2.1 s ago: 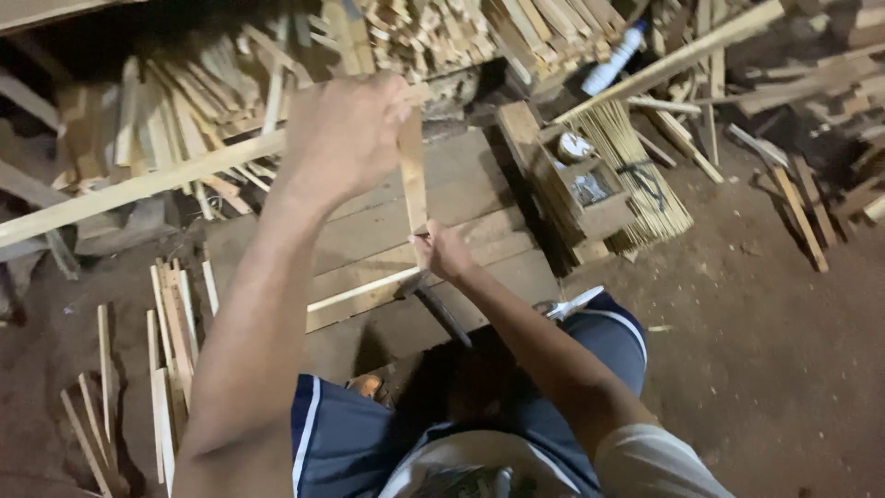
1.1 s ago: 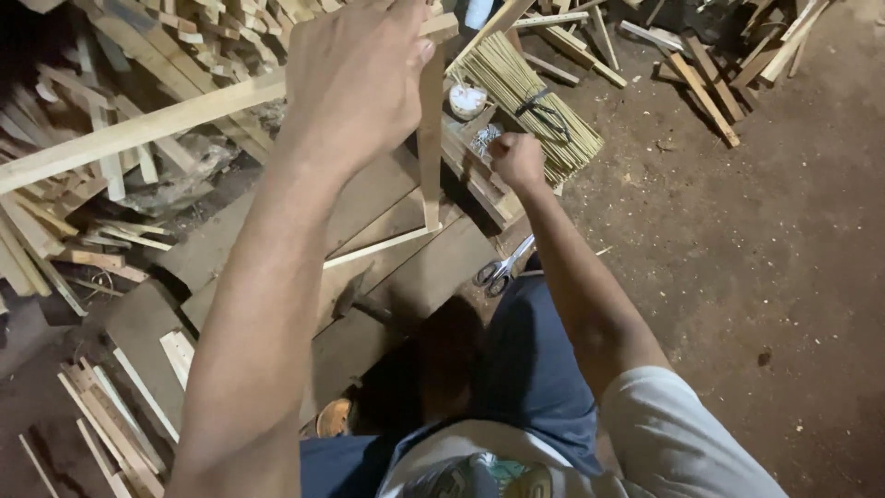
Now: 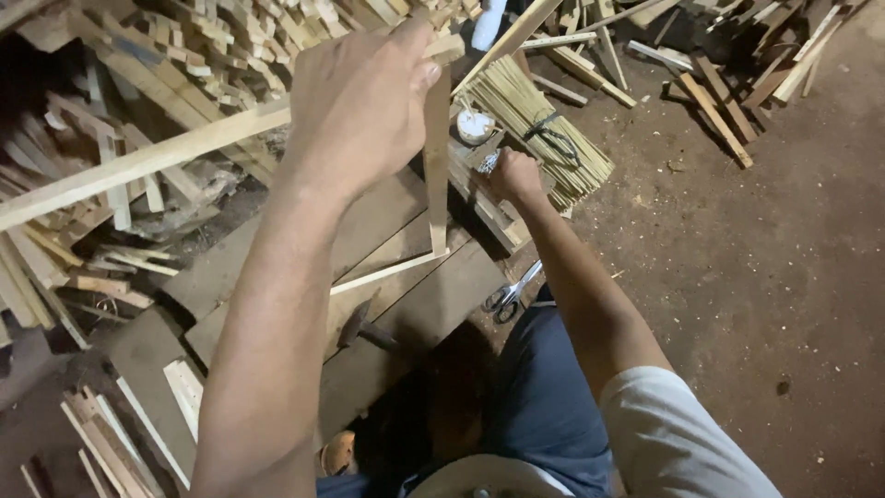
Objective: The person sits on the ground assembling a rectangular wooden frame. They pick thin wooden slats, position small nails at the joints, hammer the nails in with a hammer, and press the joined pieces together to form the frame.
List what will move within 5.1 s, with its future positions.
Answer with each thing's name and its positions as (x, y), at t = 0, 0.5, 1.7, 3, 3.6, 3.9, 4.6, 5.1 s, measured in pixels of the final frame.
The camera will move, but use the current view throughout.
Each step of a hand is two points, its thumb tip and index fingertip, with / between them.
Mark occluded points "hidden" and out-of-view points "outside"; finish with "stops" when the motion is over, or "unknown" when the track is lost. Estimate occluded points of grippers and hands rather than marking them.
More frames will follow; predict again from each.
wooden slat frame: (437, 155) (439, 147) hidden (212, 279) (210, 280) (208, 284) (179, 308) (188, 312)
small nail: hidden hidden hidden (133, 185) (86, 181) (85, 183) (101, 202) (107, 206)
left hand: (415, 61)/(414, 57) (418, 58)/(422, 34) unknown
right hand: (473, 170)/(501, 181) (492, 170)/(495, 164) (395, 240)/(396, 235) (155, 171)/(135, 164) (120, 172)/(102, 178) (126, 171)/(93, 179) (240, 170)/(219, 153) (396, 335)/(402, 320)

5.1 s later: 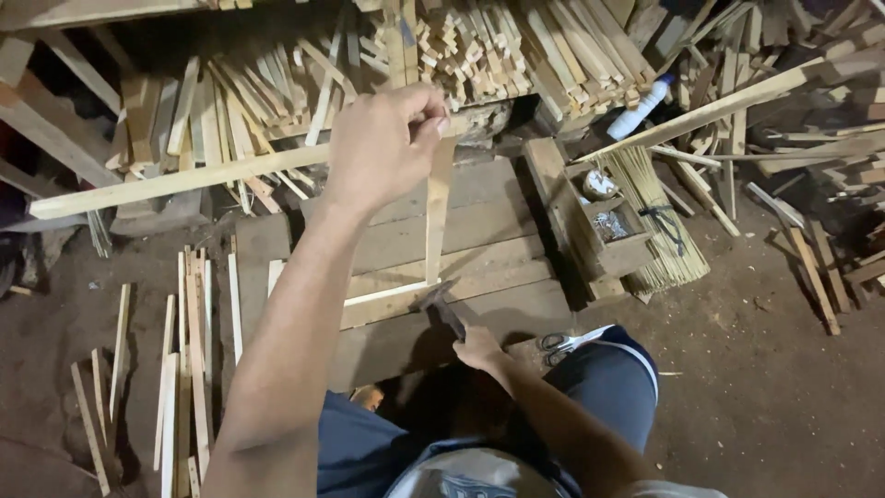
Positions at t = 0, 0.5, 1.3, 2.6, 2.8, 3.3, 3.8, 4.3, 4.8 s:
dark metal hammer: (448, 315) (522, 207) (497, 95) (511, 102) (521, 77) (502, 107) (520, 67) (507, 106) (503, 113)
left hand: (431, 126)/(434, 128) (429, 128)/(442, 126) (430, 130)/(440, 125) (423, 144)/(423, 138) (430, 144)/(437, 132) (416, 148)/(422, 136) (419, 145)/(432, 136) (423, 145)/(425, 139) (407, 152)/(417, 141)
right hand: (459, 345)/(467, 335) (541, 268)/(537, 211) (563, 152)/(537, 112) (563, 164)/(544, 154) (572, 153)/(552, 90) (558, 171)/(533, 111) (564, 167)/(554, 81) (560, 174)/(555, 97) (551, 176)/(534, 104)

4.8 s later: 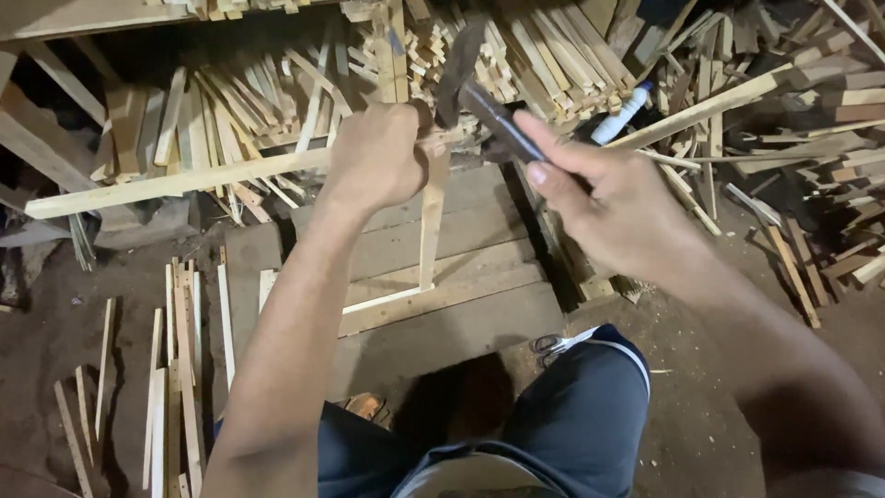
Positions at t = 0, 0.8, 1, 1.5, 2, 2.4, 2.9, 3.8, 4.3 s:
wooden slat frame: (431, 216) (429, 216) (427, 219) (424, 206) (436, 203) (435, 205) (563, 178) (628, 173) (630, 176)
dark metal hammer: (494, 116) (492, 98) (485, 126) (477, 234) (454, 294) (457, 302) stops
left hand: (399, 159)/(408, 149) (406, 161)/(409, 145) (397, 157)/(401, 149) (414, 144)/(400, 130) (417, 145)/(394, 174) (414, 149)/(409, 144) (558, 126)/(560, 121) (641, 124)/(644, 119) (636, 127)/(641, 120)
right hand: (540, 179)/(521, 110) (531, 175)/(513, 120) (532, 179)/(518, 116) (483, 254)/(485, 233) (452, 312)/(459, 299) (460, 306)/(465, 301) (598, 239)/(594, 237) (580, 238)/(581, 245) (596, 236)/(590, 233)

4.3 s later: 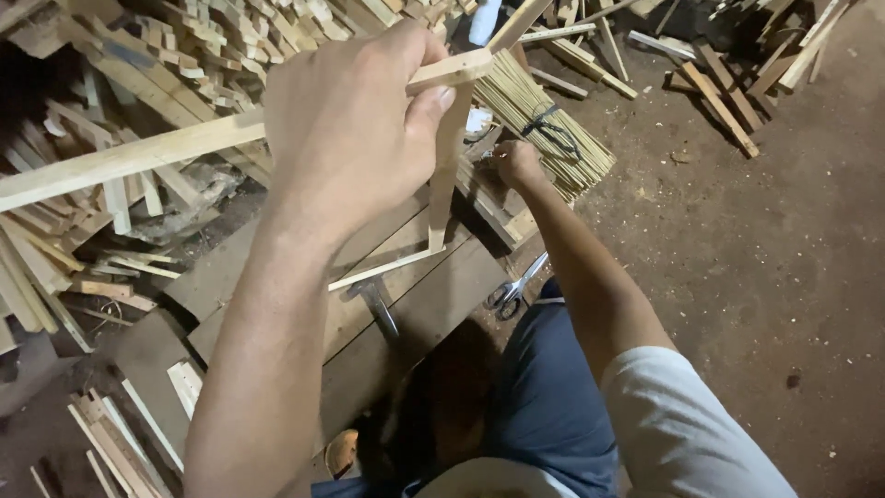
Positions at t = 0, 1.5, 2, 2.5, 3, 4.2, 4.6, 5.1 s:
wooden slat frame: (447, 163) (445, 182) (440, 196) (440, 204) (440, 214) (443, 227) (436, 203) (441, 204)
left hand: (422, 90)/(423, 78) (435, 89)/(439, 82) (438, 109)/(444, 85) (442, 111)/(447, 88) (447, 118)/(449, 97) (441, 103)/(447, 102) (444, 106)/(442, 93) (440, 117)/(444, 87)
right hand: (498, 161)/(491, 159) (477, 180)/(483, 183) (485, 191)/(490, 187) (482, 201)/(492, 189) (478, 197)/(492, 197) (479, 188)/(484, 200) (476, 185)/(487, 177) (495, 182)/(504, 178)

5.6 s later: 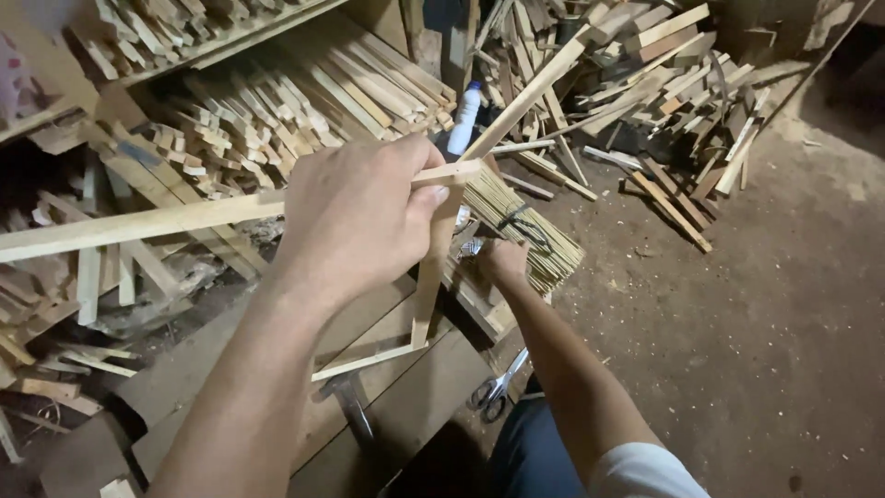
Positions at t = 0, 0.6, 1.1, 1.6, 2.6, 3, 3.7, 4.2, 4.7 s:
wooden slat frame: (433, 267) (438, 255) (419, 245) (419, 244) (425, 242) (421, 247) (379, 252) (178, 382) (141, 478)
small nail: hidden hidden hidden hidden hidden hidden (404, 222) (220, 299) (11, 426)
left hand: (423, 186)/(426, 185) (425, 193)/(426, 200) (395, 181)/(399, 175) (396, 180)/(398, 168) (403, 177)/(407, 154) (404, 173)/(402, 167) (352, 173)/(357, 167) (84, 323)/(107, 289) (34, 442)/(50, 411)
right hand: (474, 250)/(484, 271) (466, 264)/(477, 274) (477, 253)/(470, 242) (481, 250)/(477, 244) (480, 254)/(477, 250) (482, 247)/(474, 239) (411, 236)/(401, 225) (230, 304)/(227, 290) (42, 423)/(17, 434)

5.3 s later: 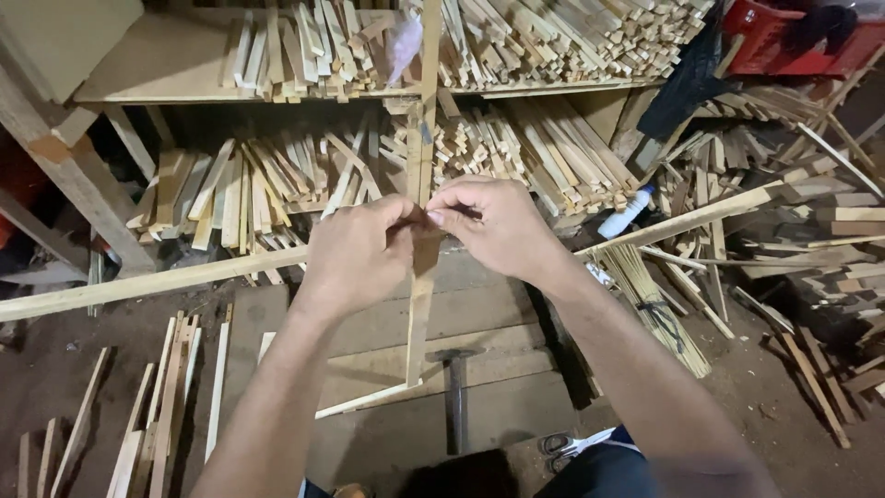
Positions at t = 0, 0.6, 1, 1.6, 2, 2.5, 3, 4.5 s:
dark metal hammer: (455, 390) (455, 390) (452, 387) (462, 367) (485, 193) (467, 201) (472, 208) (487, 161)
left hand: (404, 240)/(419, 227) (408, 233)/(418, 230) (405, 229)/(408, 229) (408, 229)/(410, 229) (408, 230)/(413, 228) (401, 230)/(411, 223) (408, 227)/(414, 225) (425, 240)/(405, 243)
right hand: (437, 217)/(429, 216) (466, 219)/(457, 220) (447, 392)/(456, 387) (464, 381)/(461, 389) (524, 251)/(514, 200) (519, 252)/(493, 193) (521, 262)/(495, 201) (524, 261)/(517, 178)

